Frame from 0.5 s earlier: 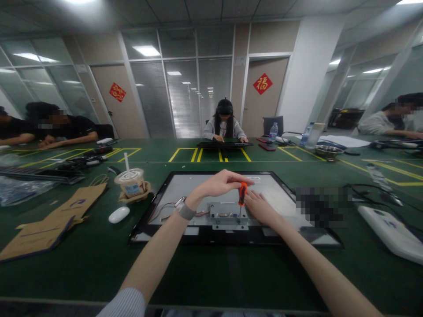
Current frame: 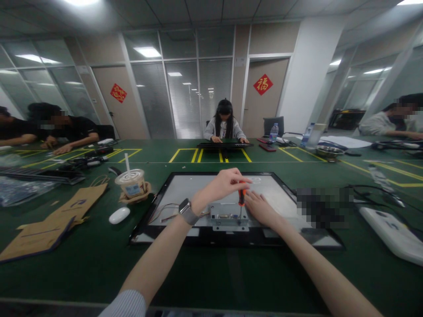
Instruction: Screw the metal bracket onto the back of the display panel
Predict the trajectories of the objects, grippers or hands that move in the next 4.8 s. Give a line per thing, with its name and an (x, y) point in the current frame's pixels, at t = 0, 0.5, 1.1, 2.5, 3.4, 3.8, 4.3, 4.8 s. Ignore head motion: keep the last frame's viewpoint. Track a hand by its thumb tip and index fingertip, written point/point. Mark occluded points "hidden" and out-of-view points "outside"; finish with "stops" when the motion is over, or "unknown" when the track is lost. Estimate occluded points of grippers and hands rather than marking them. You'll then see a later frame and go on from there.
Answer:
left hand: (249, 186)/(253, 184) (248, 186)/(255, 184) (244, 184)/(249, 184) (243, 182)/(249, 188) (245, 185)/(245, 188) (252, 188)/(238, 194) (247, 186)/(241, 193) (247, 189)/(243, 191)

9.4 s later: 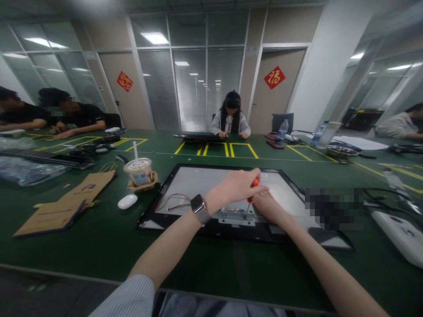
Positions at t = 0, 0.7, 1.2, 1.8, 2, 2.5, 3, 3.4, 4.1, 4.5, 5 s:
orange and black screwdriver: (252, 195) (249, 192) (231, 185) (229, 191) (229, 192) stops
left hand: (265, 186)/(258, 183) (257, 190)/(258, 182) (238, 180)/(239, 176) (238, 189)/(235, 185) (239, 190)/(237, 186) (239, 192)/(239, 188) (238, 190)/(238, 187) (239, 191)/(239, 188) (237, 191)/(236, 188) (239, 195)/(236, 193) (246, 187)/(232, 186)

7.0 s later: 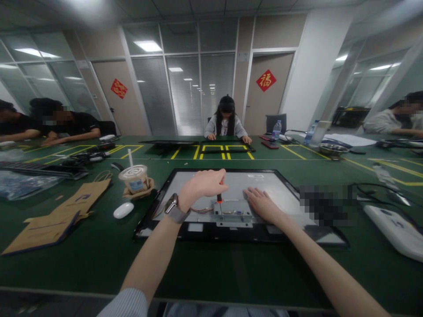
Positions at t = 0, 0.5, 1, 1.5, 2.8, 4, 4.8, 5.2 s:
left hand: (223, 186)/(221, 185) (220, 187)/(219, 185) (226, 188)/(228, 187) (222, 194)/(228, 195) (229, 181)/(225, 182) (235, 177)/(226, 176) (235, 175)/(243, 180) (224, 175)/(233, 187)
right hand: (250, 199)/(244, 192) (250, 199)/(244, 191) (249, 199)/(244, 191) (250, 199)/(244, 191) (250, 199)/(244, 191) (245, 189)/(240, 183) (225, 192)/(221, 187) (216, 196)/(220, 188)

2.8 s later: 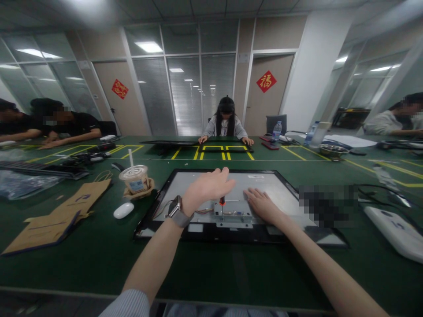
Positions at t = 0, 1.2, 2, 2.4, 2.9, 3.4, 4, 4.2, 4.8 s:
left hand: (229, 182)/(226, 183) (235, 177)/(227, 177) (236, 176)/(243, 181) (224, 176)/(233, 187) (231, 190)/(229, 188) (228, 187)/(232, 180) stops
right hand: (250, 200)/(244, 192) (246, 190)/(241, 184) (225, 193)/(221, 188) (216, 197)/(220, 188) (217, 198)/(219, 189) (223, 192)/(218, 192) (222, 195)/(218, 189) (223, 197)/(220, 193) (219, 196)/(218, 189)

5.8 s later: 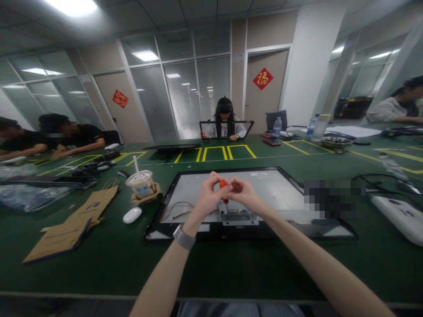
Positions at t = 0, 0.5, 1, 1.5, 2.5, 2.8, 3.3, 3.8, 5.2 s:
orange and black screwdriver: (225, 197) (225, 198) (229, 195) (232, 191) (232, 193) (227, 195) stops
left hand: (231, 185)/(230, 185) (233, 188)/(231, 184) (216, 176)/(223, 172) (213, 175)/(219, 173) (217, 186)/(222, 182) (228, 181)/(232, 172) (219, 179)/(226, 176) (222, 180)/(228, 176) (221, 180)/(230, 179)
right hand: (222, 198)/(226, 190) (222, 199)/(221, 189) (229, 194)/(225, 178) (230, 188)/(233, 174) (237, 181)/(230, 175) (231, 183)/(228, 179) (258, 189)/(255, 184) (255, 192)/(254, 183) (255, 218)/(245, 198)

